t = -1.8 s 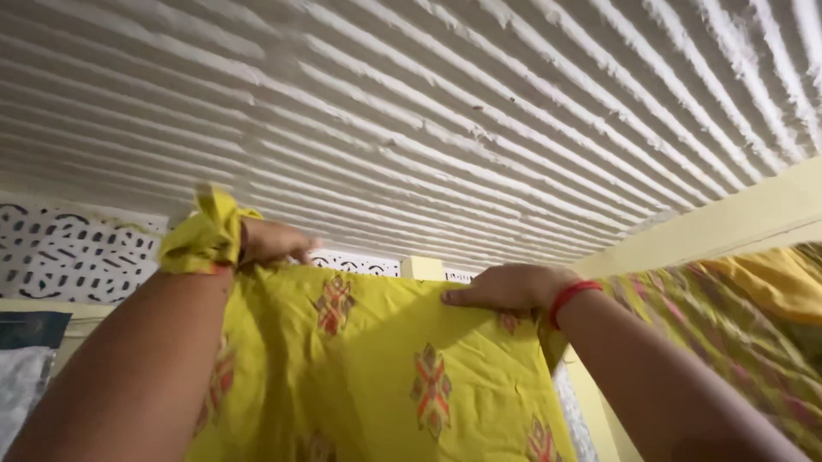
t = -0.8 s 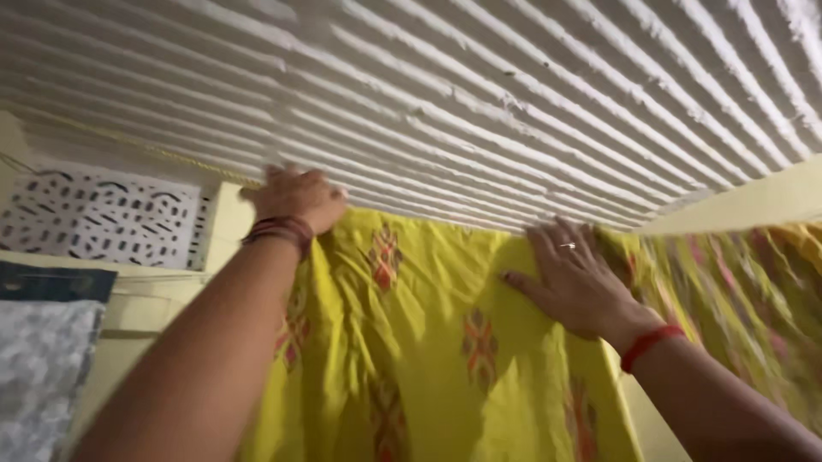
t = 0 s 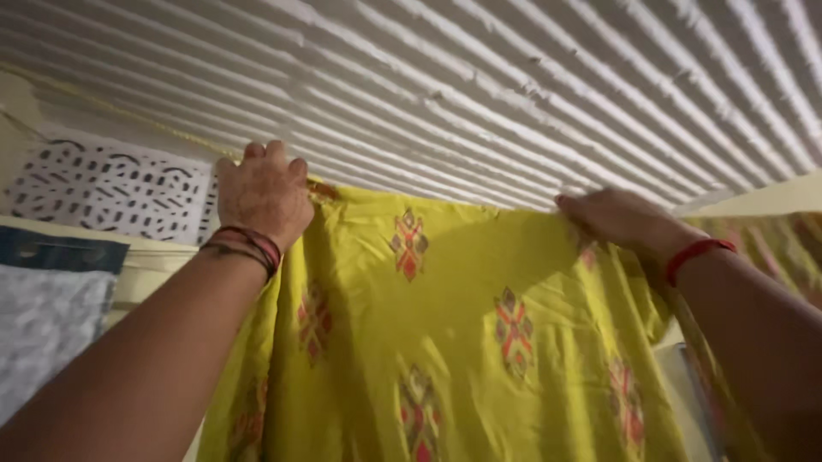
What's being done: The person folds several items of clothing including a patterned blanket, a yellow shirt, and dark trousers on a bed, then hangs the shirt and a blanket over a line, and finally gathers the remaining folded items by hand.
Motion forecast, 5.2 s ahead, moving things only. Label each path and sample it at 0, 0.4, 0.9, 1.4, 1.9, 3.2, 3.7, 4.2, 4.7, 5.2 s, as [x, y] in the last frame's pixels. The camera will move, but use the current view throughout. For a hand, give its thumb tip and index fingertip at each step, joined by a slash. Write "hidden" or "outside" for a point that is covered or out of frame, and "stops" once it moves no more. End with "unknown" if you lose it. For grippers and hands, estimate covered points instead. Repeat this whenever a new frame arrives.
yellow patterned garment: [450, 327] [424, 323] [375, 306] [354, 381] [354, 381] hidden hidden hidden hidden hidden
left hand: [290, 185]/[291, 171] [289, 122]/[281, 124] [189, 140]/[160, 125] [388, 283]/[380, 259] outside unknown
right hand: [562, 195]/[572, 203] [565, 246]/[576, 298] [570, 276]/[569, 292] [538, 352]/[536, 275] outside unknown

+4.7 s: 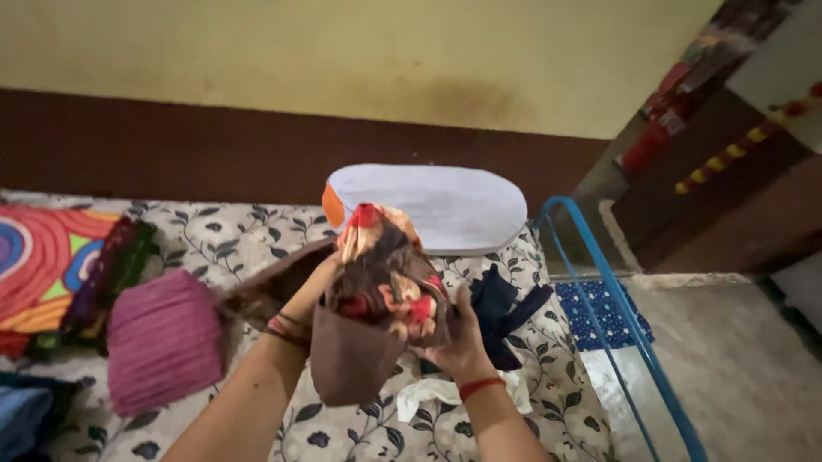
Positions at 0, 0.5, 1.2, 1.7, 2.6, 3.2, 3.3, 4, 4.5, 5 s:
brown teddy-bear print cloth: [372, 302] [395, 365] [539, 392] outside outside outside [674, 457] outside hidden hidden
left hand: [355, 253]/[373, 249] [308, 311]/[306, 229] [537, 374]/[548, 298] outside/[704, 446] outside [735, 344]/[734, 308] [607, 301]/[599, 266] unknown
right hand: [465, 294]/[419, 305] [419, 256]/[401, 256] [770, 379]/[655, 323] unknown

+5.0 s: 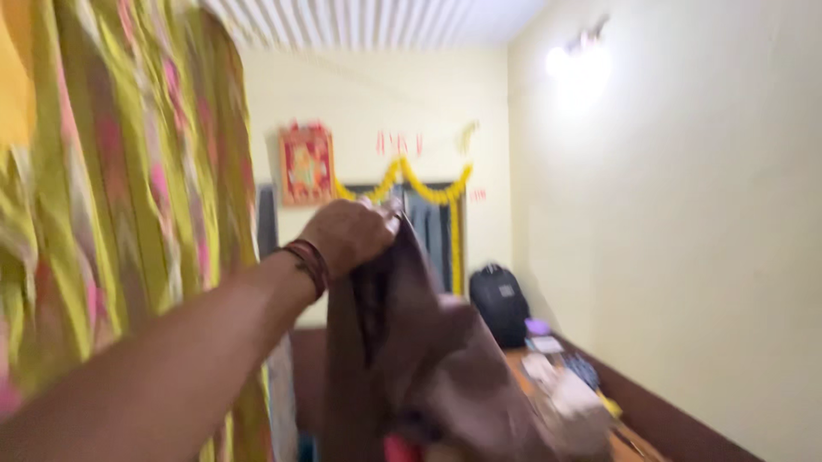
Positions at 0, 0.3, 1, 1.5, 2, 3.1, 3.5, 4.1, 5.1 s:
brown teddy-bear print cloth: [417, 366] [583, 457] [637, 381] [471, 458] [489, 458] outside [449, 410] stops
left hand: [376, 232]/[392, 215] [562, 327]/[557, 311] outside outside outside outside [511, 412]/[516, 415] [376, 382]/[380, 353] [360, 365]/[363, 359]
right hand: [502, 373]/[472, 359] outside/[607, 454] [623, 343]/[612, 326] [544, 343]/[530, 327] [563, 358]/[568, 330] [506, 330]/[495, 333] [510, 366]/[523, 352] [375, 364]/[393, 328] [368, 374]/[365, 350]

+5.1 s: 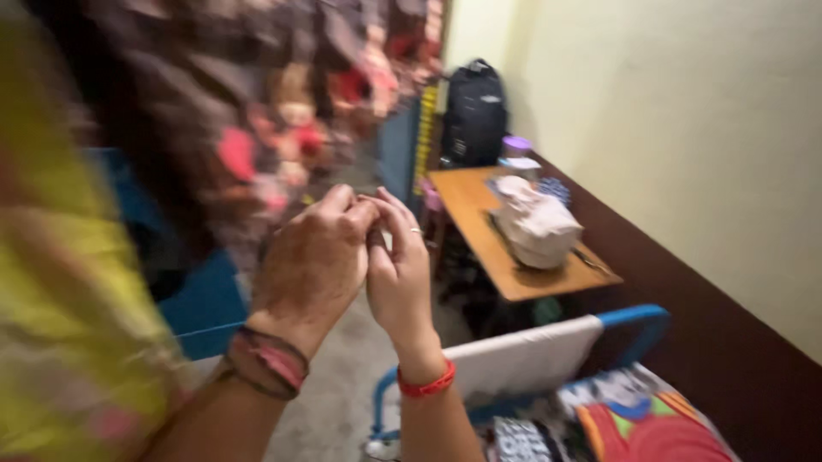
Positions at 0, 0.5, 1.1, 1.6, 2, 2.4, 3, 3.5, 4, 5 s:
left hand: [368, 231]/[372, 221] outside unknown
right hand: [377, 238]/[369, 203] outside unknown

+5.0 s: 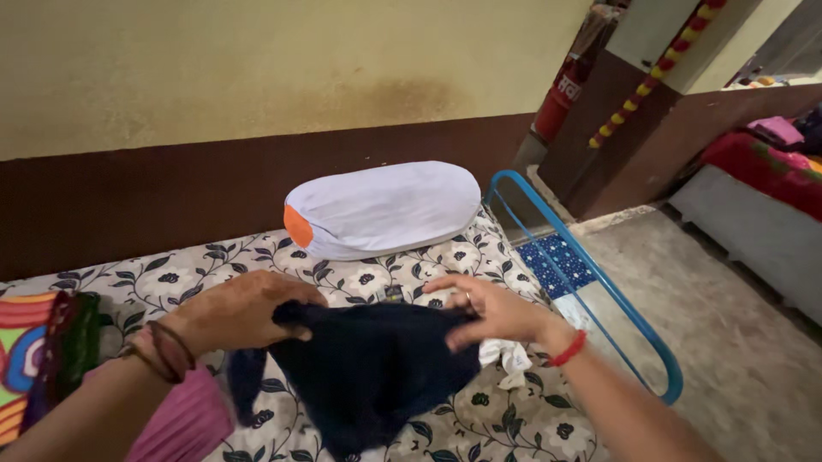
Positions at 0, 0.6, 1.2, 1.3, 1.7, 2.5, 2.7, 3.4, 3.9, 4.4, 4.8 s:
dark navy garment: [370, 362] [376, 325] [397, 340] [393, 335] [386, 320] [376, 339] [364, 327] [367, 318] [397, 353] [368, 345] [374, 317]
left hand: [312, 339]/[328, 304] [310, 317]/[302, 278] [306, 332]/[315, 292] [305, 317]/[322, 287] [376, 254]/[359, 247] [376, 271]/[384, 224] [381, 252]/[382, 228] [417, 255]/[416, 237] [457, 279]/[452, 264] [430, 279]/[429, 270] [395, 253]/[407, 237]
right hand: [445, 336]/[429, 298] [473, 296]/[489, 291] [491, 332]/[491, 311] [491, 320]/[473, 302] [390, 261]/[399, 255] [381, 277]/[377, 251] [404, 272]/[408, 244] [421, 289]/[423, 278] [441, 313]/[450, 292] [426, 293]/[418, 281] [421, 320]/[415, 307]

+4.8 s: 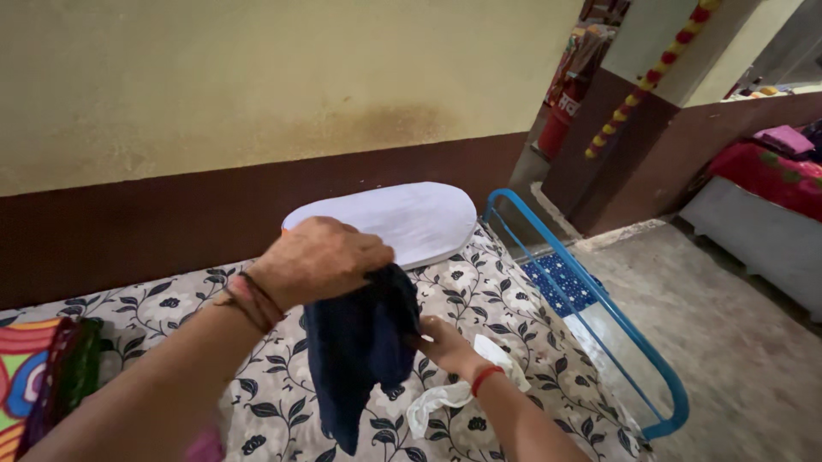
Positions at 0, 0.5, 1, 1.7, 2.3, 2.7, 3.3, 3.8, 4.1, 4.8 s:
dark navy garment: [360, 340] [340, 302] [371, 293] [363, 279] [308, 408] [300, 409] [295, 401] [296, 386] [304, 380] [301, 373]
left hand: [367, 276]/[378, 260] [301, 221]/[290, 204] [315, 274]/[310, 247] [284, 284]/[296, 273] outside outside outside outside/[276, 443] [256, 440]/[237, 439] [275, 452]/[268, 456]
right hand: [411, 342]/[405, 328] [440, 325]/[439, 325] [479, 294]/[487, 277] [541, 311]/[532, 298] [495, 361]/[481, 363] [391, 316]/[378, 318] outside/[273, 447] outside [306, 442]/[312, 460] outside/[274, 417]

